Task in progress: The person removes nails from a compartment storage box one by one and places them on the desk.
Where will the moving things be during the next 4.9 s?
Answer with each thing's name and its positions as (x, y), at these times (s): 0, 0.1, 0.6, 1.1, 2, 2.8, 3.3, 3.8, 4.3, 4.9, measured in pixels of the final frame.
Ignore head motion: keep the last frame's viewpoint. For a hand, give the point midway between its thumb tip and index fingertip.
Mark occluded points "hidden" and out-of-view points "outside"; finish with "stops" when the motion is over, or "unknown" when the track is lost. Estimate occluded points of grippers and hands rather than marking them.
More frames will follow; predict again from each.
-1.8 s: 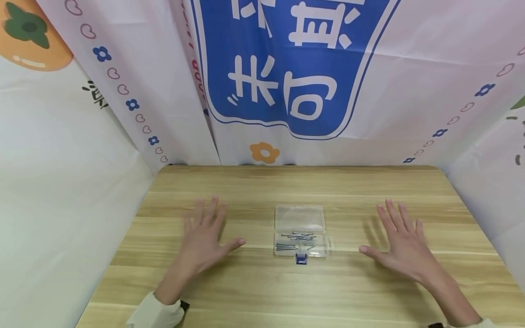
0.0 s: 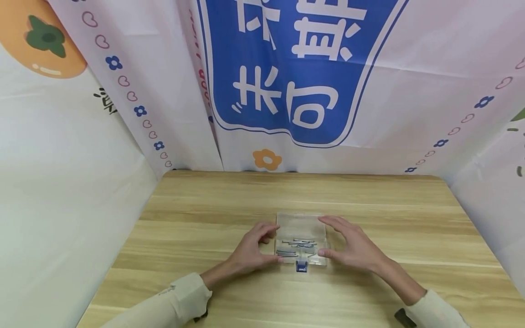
thin steel nail: hidden hidden hidden hidden hidden (304, 244) (305, 244) (308, 237) (333, 230) (348, 239)
right hand: (311, 233) (311, 233) (307, 235) (306, 238) (299, 244) (297, 246) (296, 245) (299, 238) (325, 232) (337, 239)

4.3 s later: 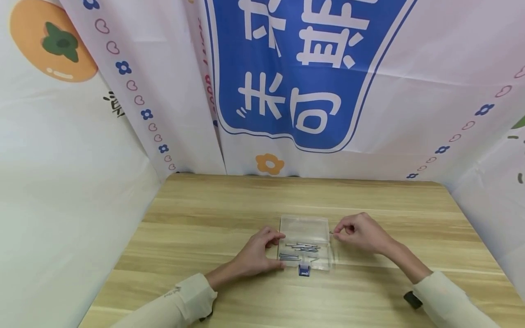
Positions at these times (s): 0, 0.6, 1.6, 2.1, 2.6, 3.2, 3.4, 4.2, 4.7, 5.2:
thin steel nail: (336, 234) (350, 243) hidden hidden hidden hidden hidden hidden hidden hidden
thin steel nail: hidden hidden hidden hidden hidden hidden hidden (306, 247) (309, 242) (328, 234)
right hand: (327, 235) (339, 243) (323, 238) (311, 242) (301, 248) (300, 250) (299, 250) (299, 249) (302, 243) (320, 235)

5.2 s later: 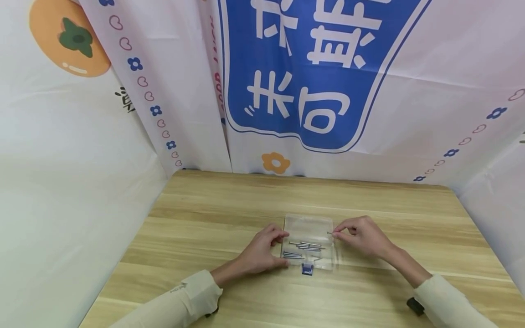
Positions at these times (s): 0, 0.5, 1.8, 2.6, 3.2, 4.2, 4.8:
thin steel nail: (333, 234) (350, 232) (361, 242) stops
right hand: (325, 234) (342, 233) (352, 239) (342, 235) (325, 233) (304, 241) (304, 243)

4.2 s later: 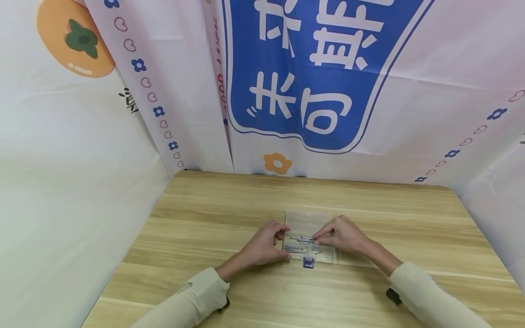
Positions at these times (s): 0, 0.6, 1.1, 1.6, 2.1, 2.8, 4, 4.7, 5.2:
thin steel nail: hidden hidden (314, 241) (322, 236) (345, 232) (362, 234) (363, 237) hidden hidden
right hand: (306, 241) (306, 244) (307, 243) (312, 237) (335, 232) (351, 236) (350, 237) (335, 232) (320, 232)

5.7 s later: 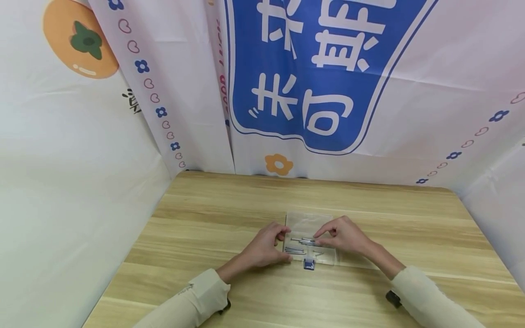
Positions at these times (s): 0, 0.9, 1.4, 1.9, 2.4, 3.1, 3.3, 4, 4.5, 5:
thin steel nail: hidden (302, 240) (309, 242) (311, 242) (319, 235) (343, 230) (350, 229) (367, 233) (371, 233) (371, 239)
right hand: (307, 240) (305, 243) (306, 245) (307, 244) (315, 237) (338, 232) (345, 231) (361, 236) (367, 235) (366, 238)

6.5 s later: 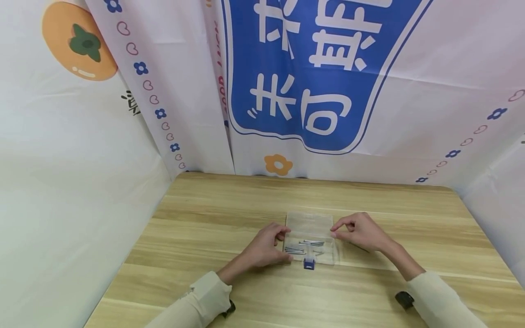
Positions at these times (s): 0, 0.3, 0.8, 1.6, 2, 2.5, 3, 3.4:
thin steel nail: hidden hidden hidden (303, 239) (303, 239) (304, 242) (310, 243) (314, 242)
right hand: (324, 234) (318, 236) (314, 241) (308, 242) stops

